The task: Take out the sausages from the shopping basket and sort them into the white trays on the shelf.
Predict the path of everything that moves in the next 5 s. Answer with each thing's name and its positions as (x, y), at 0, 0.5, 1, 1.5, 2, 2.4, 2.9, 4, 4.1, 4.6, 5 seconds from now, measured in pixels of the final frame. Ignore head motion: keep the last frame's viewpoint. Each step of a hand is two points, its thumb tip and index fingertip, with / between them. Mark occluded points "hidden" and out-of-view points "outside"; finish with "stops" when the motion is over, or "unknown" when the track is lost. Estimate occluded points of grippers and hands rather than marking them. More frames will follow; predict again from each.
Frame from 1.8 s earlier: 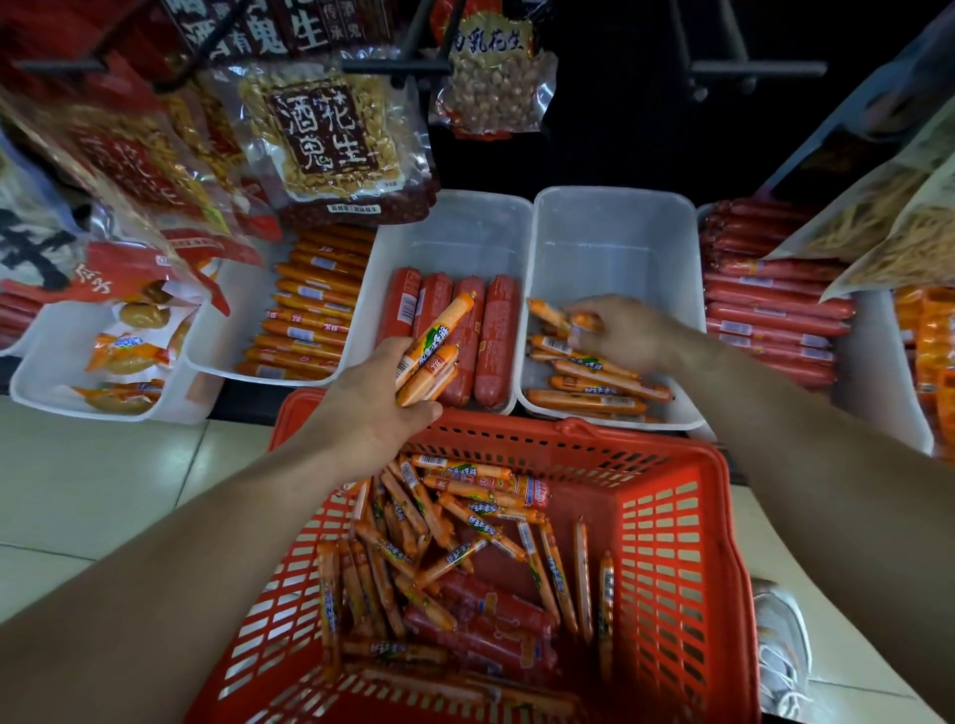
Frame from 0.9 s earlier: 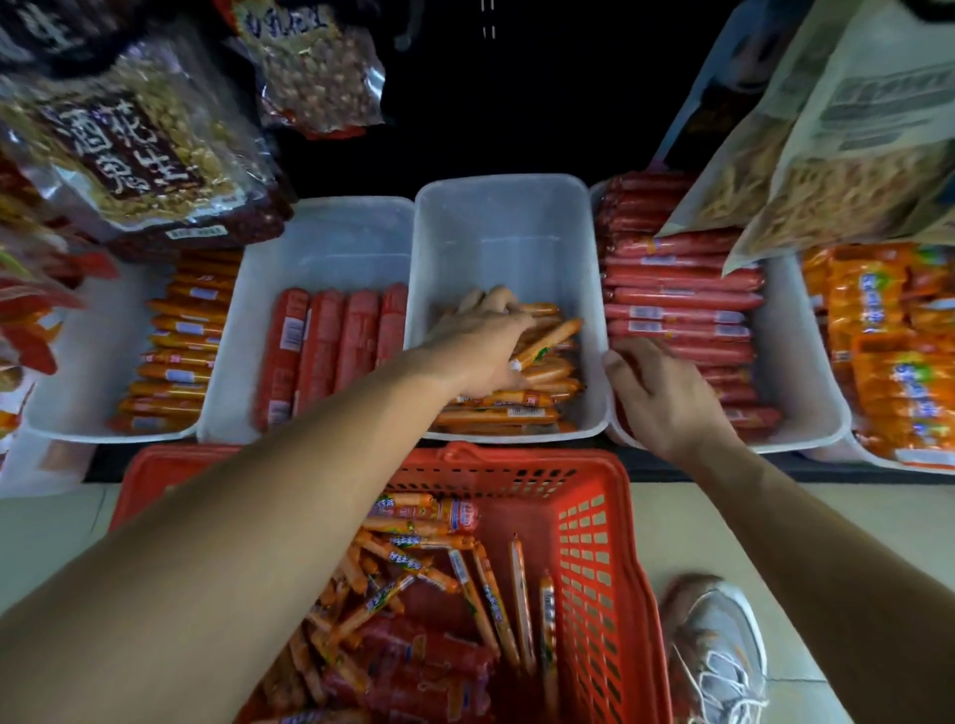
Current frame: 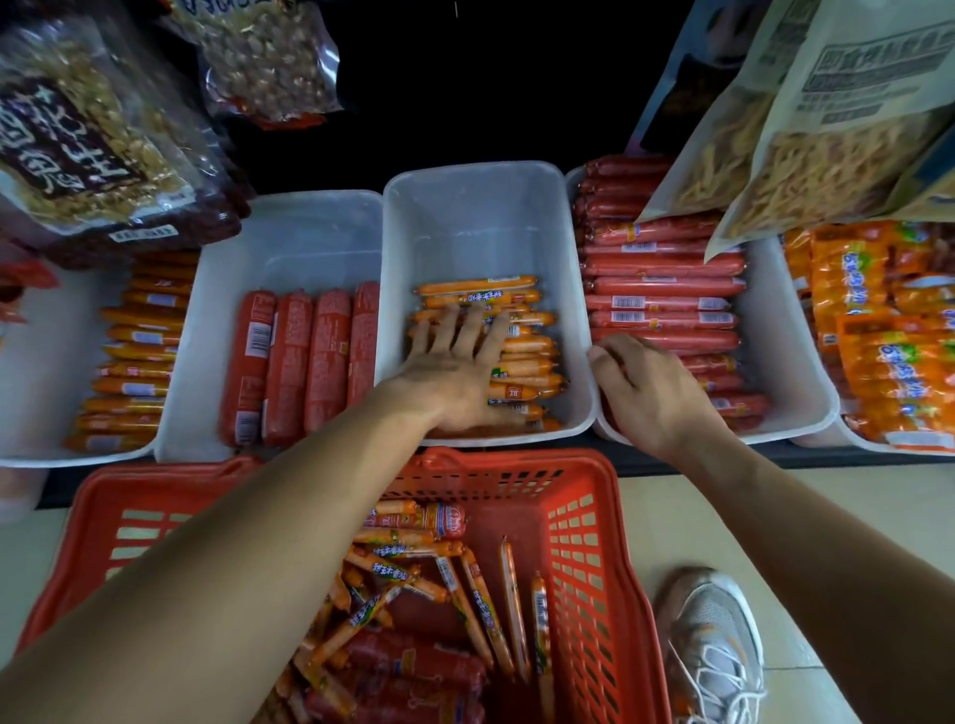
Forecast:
bunch of thin orange sausages: (507, 340) (505, 307) (502, 275) (470, 282) stops
bunch of thin orange sausages: hidden hidden hidden hidden hidden hidden (403, 574) (337, 635) (335, 632) (426, 634) (406, 586)
left hand: (530, 413)/(501, 313) (525, 345)/(511, 271) (510, 305)/(498, 247) (303, 468)/(294, 391) outside/(300, 670) (350, 678)/(334, 610) (349, 644)/(345, 610) (273, 640)/(269, 620) (262, 623)/(267, 598) (314, 595)/(308, 524) (297, 603)/(316, 531)
right hand: (596, 347)/(592, 369) (595, 347)/(598, 378) (591, 347)/(593, 374) (526, 351)/(543, 298) (445, 674)/(461, 605) (409, 634)/(417, 563) (434, 611)/(426, 581) (334, 677)/(359, 592) (334, 675)/(360, 593) (443, 671)/(451, 624) (410, 623)/(423, 560)

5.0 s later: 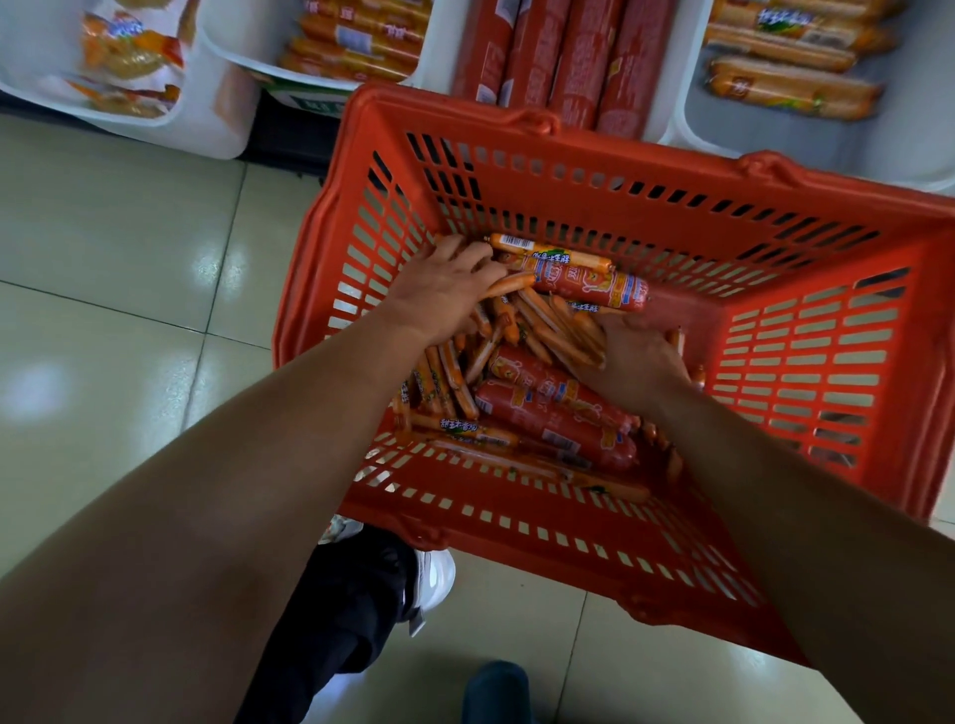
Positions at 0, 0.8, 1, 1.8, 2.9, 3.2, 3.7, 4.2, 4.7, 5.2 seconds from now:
bunch of thin orange sausages: (489, 290) (501, 302) (508, 310) (505, 322) (517, 271) (487, 186) outside outside outside outside
bunch of thin orange sausages: (575, 339) (567, 346) (572, 350) (574, 355) (654, 319) (791, 213) outside outside (753, 90) (762, 146)
left hand: (470, 323)/(500, 263) (516, 318)/(498, 267) (520, 334)/(492, 280) (496, 362)/(483, 326) (536, 309)/(507, 259) (496, 274)/(464, 169) (568, 63)/outside (577, 39)/outside (605, 39)/outside outside
right hand: (576, 369)/(593, 323) (555, 384)/(573, 352) (560, 383)/(580, 344) (548, 388)/(571, 361) (622, 352)/(647, 346) (745, 279)/(781, 268) outside (792, 48)/(833, 8) (745, 88)/(785, 40) (872, 64)/(842, 48)

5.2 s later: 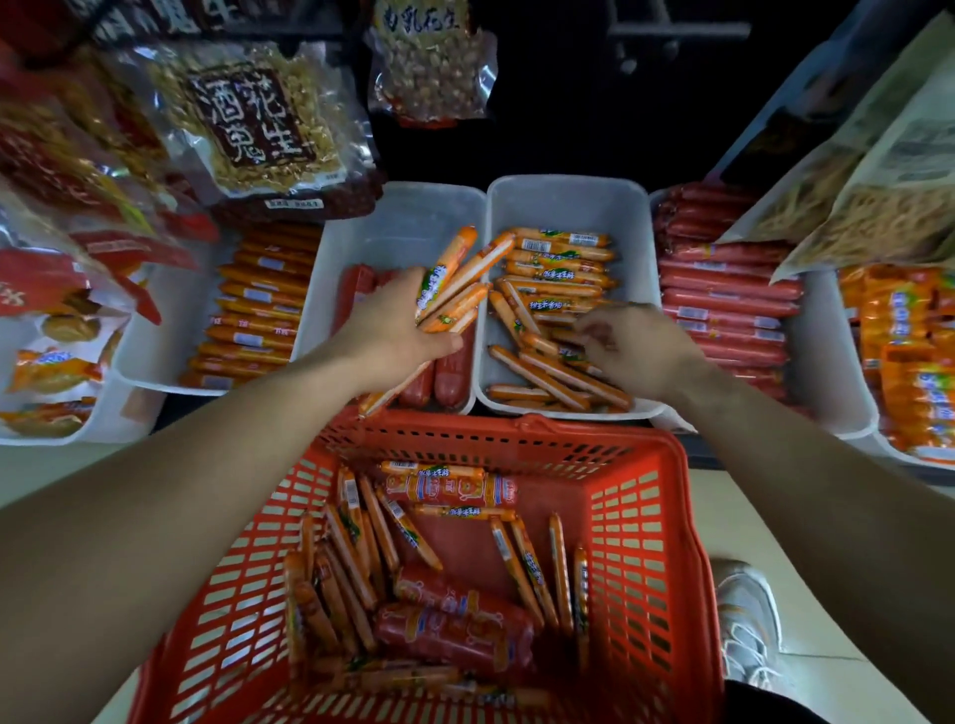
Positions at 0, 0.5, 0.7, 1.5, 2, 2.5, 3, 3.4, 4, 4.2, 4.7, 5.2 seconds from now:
bunch of thin orange sausages: (452, 293) (630, 297) (649, 299) (638, 308) (632, 318) (629, 323) (634, 322) (624, 309) (624, 309) (624, 309) (613, 324) (612, 319)
bunch of thin orange sausages: (549, 361) (549, 361) (549, 361) (549, 361) (549, 361) (586, 381) (611, 369) stops
thin orange sausage: hidden hidden (641, 309) (660, 311) (660, 311) (660, 311) (660, 311) (644, 308) (640, 290) (605, 265) (584, 299) hidden
left hand: (463, 336)/(443, 299) (577, 337)/(576, 295) (587, 346)/(594, 285) (592, 360)/(559, 295) (552, 384)/(559, 313) (563, 367)/(566, 301) (561, 338)/(574, 297) (640, 324)/(615, 307) (640, 289)/(631, 275) (592, 272)/(598, 249) (571, 376)/(587, 307) (601, 310)/(589, 278)
right hand: (590, 340)/(574, 328) (660, 341)/(663, 330) (660, 341)/(662, 331) (660, 339)/(662, 338) (659, 338)/(662, 342) (658, 338)/(662, 348) (656, 338)/(662, 349) (658, 339)/(664, 356) stops

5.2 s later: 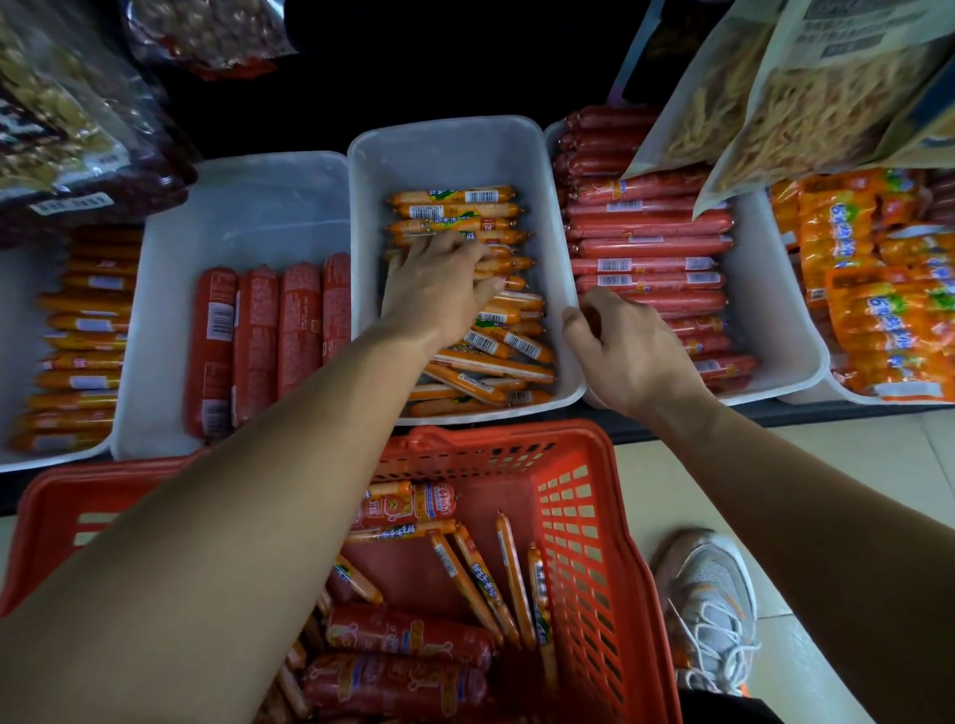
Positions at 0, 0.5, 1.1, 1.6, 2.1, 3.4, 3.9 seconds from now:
bunch of thin orange sausages: (489, 296) (492, 282) (496, 283) (489, 289) (481, 282) (455, 273) (455, 273)
bunch of thin orange sausages: (485, 363) (485, 363) (485, 363) (491, 362) (490, 348) (453, 346) (453, 346)
left hand: (505, 280)/(489, 242) (500, 283)/(487, 229) (520, 300)/(502, 236) (499, 379)/(502, 268) (523, 362)/(506, 262) (191, 582)/(166, 476) outside/(301, 692)
right hand: (567, 306)/(583, 330) (569, 305)/(581, 330) (569, 306)/(582, 329) (568, 304)/(583, 329) (566, 305)/(581, 331) (429, 413)/(453, 357) (410, 674)/(430, 617)

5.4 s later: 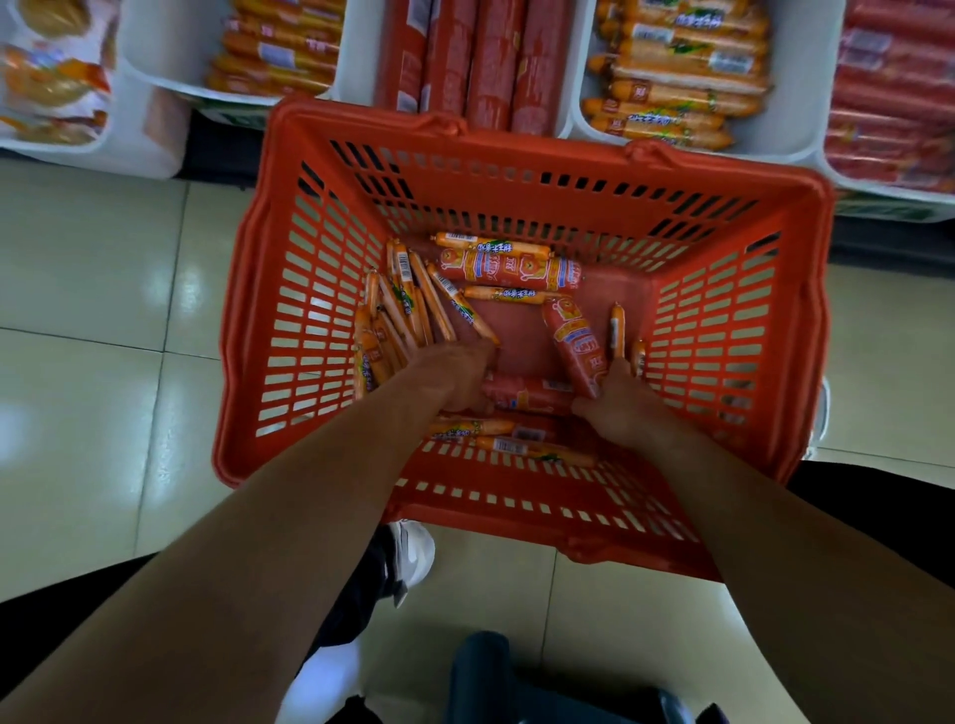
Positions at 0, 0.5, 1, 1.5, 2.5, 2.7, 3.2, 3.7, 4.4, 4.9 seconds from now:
thick red sausage: (576, 346) (578, 322) (606, 143) (541, 0) (519, 49) stops
thick red sausage: (515, 394) (462, 345) (320, 172) (333, 49) (425, 44) stops
thick red sausage: (510, 269) (510, 269) (510, 269) (510, 269) (510, 269) (510, 269) (510, 269) (499, 281) (488, 293) (563, 325)
left hand: (493, 410)/(486, 357) (445, 374)/(423, 348) (251, 244)/(195, 166) (290, 66)/(261, 83) (390, 60)/(370, 53) (387, 181)/(376, 151) (442, 367)/(425, 323) (408, 349)/(375, 310) (417, 341)/(417, 312) (496, 371)/(505, 354)
right hand: (570, 398)/(611, 365) (575, 381)/(610, 361) (625, 253)/(670, 191) (514, 6)/outside (571, 119)/(594, 86) (619, 147)/(637, 95) (568, 326)/(587, 279) (522, 319)/(554, 269) (496, 345)/(519, 300) (573, 367)/(617, 330)

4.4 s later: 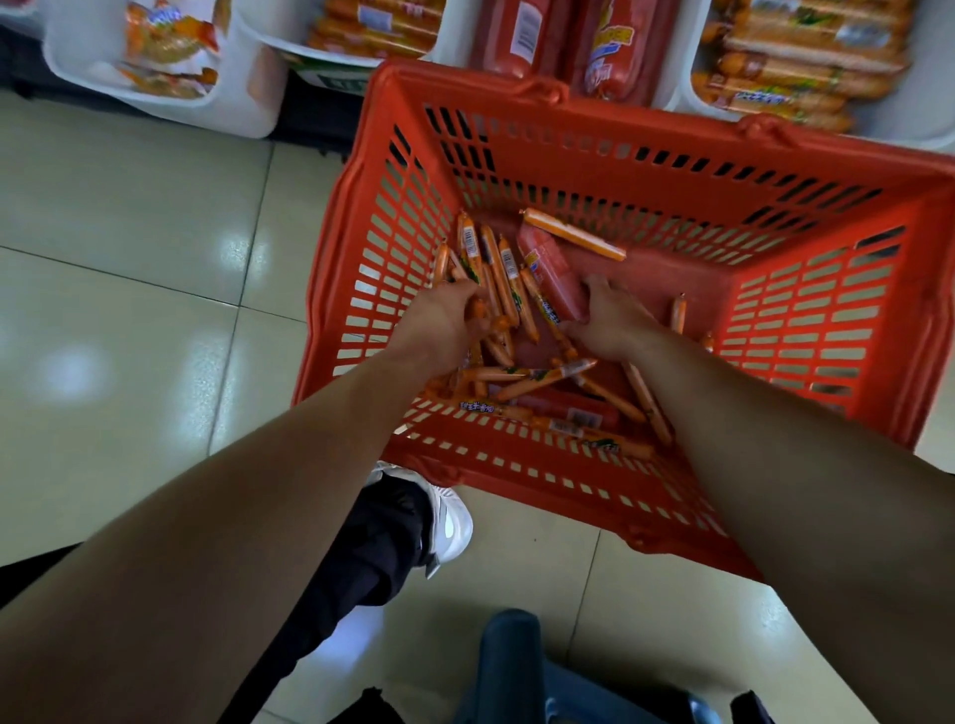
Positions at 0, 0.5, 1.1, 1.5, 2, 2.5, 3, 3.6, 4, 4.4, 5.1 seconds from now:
thick red sausage: (554, 275) (631, 314) (622, 349) (629, 343) (628, 340) (692, 246) (667, 101) outside stops
thick red sausage: (560, 411) (560, 411) (560, 411) (568, 410) (558, 397) (488, 304) outside outside outside outside outside
left hand: (484, 314)/(485, 286) (562, 352)/(571, 336) (545, 408)/(541, 387) (553, 422)/(545, 390) (539, 424)/(542, 381) (460, 346)/(432, 291) (392, 84)/(353, 98) (401, 17)/(380, 19) outside outside (433, 354)/(416, 313)
right hand: (558, 327)/(586, 284) (638, 357)/(689, 323) (621, 400)/(664, 353) (615, 399)/(669, 339) (623, 382)/(663, 361) (707, 316)/(751, 287) (654, 169)/(714, 153) (576, 51)/(622, 39) (647, 81)/(670, 61) (646, 86)/(665, 67) (673, 321)/(706, 263)

